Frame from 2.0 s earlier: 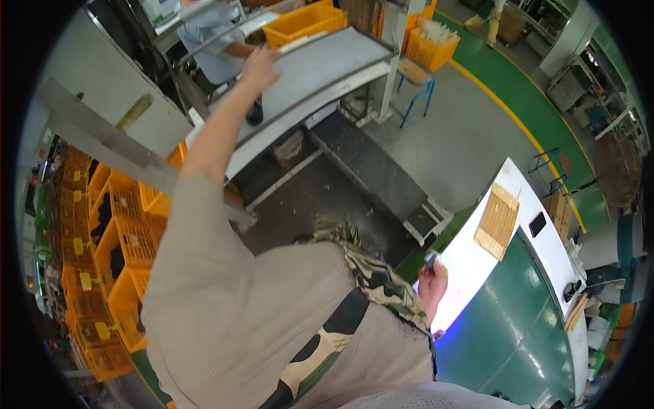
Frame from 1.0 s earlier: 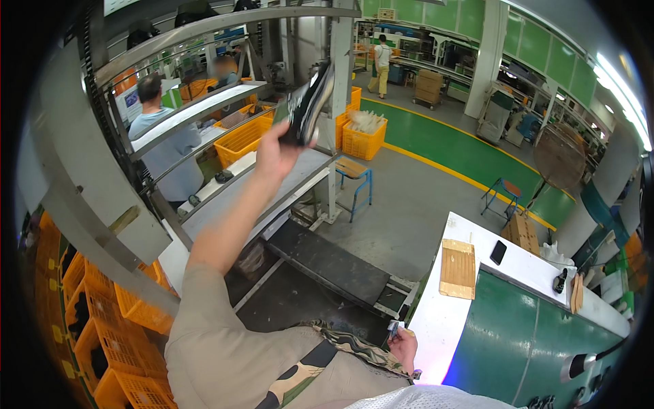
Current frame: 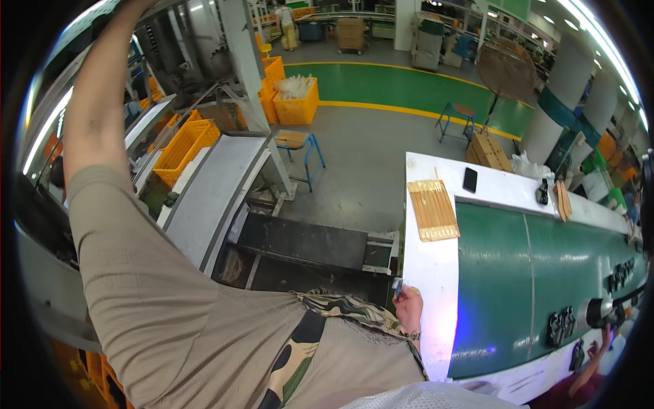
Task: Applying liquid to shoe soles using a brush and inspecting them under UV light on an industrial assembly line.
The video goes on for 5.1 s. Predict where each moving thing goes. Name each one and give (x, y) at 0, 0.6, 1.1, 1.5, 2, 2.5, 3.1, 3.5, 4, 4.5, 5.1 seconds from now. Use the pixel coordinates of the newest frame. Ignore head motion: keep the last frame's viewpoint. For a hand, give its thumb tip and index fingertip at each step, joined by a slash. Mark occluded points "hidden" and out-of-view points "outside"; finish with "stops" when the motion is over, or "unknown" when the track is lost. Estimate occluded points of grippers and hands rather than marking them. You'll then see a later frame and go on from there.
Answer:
small brush with yellowish handle: (398, 287) (428, 343) outside outside stops
left hand: outside (375, 254)/(386, 236) (394, 327)/(407, 313) (377, 333)/(388, 320) (385, 332)/(396, 318) (406, 297)/(401, 293) (412, 302)/(404, 301) stops
right hand: (407, 289)/(407, 290) (429, 341)/(428, 345) outside outside outside outside outside stops

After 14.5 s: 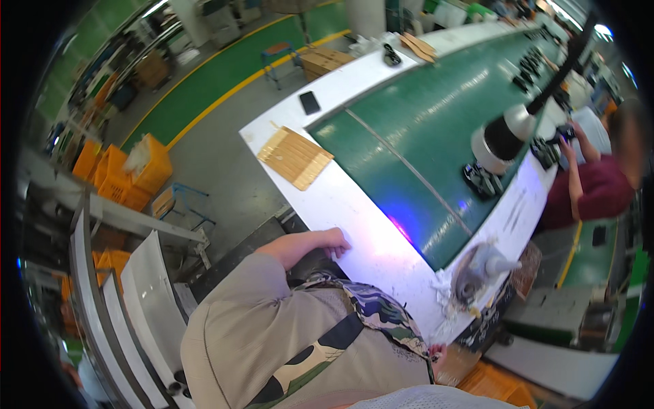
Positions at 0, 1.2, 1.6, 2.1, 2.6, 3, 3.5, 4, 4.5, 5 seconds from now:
small brush with yellowish handle: (471, 310) (471, 310) (471, 310) (471, 310) (471, 310) (471, 310) (471, 310) (476, 309) (473, 293) (472, 291)
left hand: (350, 247)/(344, 251) (351, 250)/(343, 254) (351, 250)/(343, 252) (352, 254)/(341, 254) (346, 252)/(338, 244) (343, 255)/(334, 250) (361, 266)/(353, 263) (353, 257)/(347, 256) stops
right hand: (447, 344)/(440, 346) (432, 339)/(431, 342) (428, 344)/(432, 340) (434, 339)/(437, 337) (471, 318)/(470, 318) (474, 313)/(473, 314) (473, 306)/(471, 307) (476, 306)/(477, 307) (472, 294)/(472, 291) (472, 292)/(471, 289)

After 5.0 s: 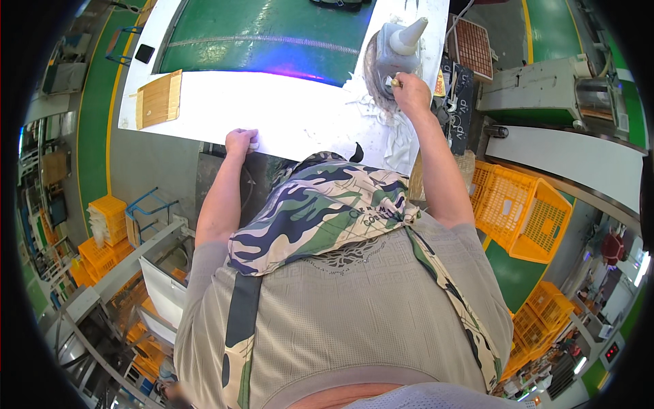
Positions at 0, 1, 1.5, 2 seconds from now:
small brush with yellowish handle: (393, 82) (410, 89) (408, 91) (409, 98)
black sandal: (336, 3) (336, 3) (336, 6) (324, 17)
left hand: (256, 131)/(253, 135) outside/(317, 6) (340, 1)/(323, 10) (333, 23)/(327, 24)
right hand: (399, 84)/(397, 82) (406, 101)/(409, 103) (404, 104)/(408, 106) (403, 108)/(409, 111)

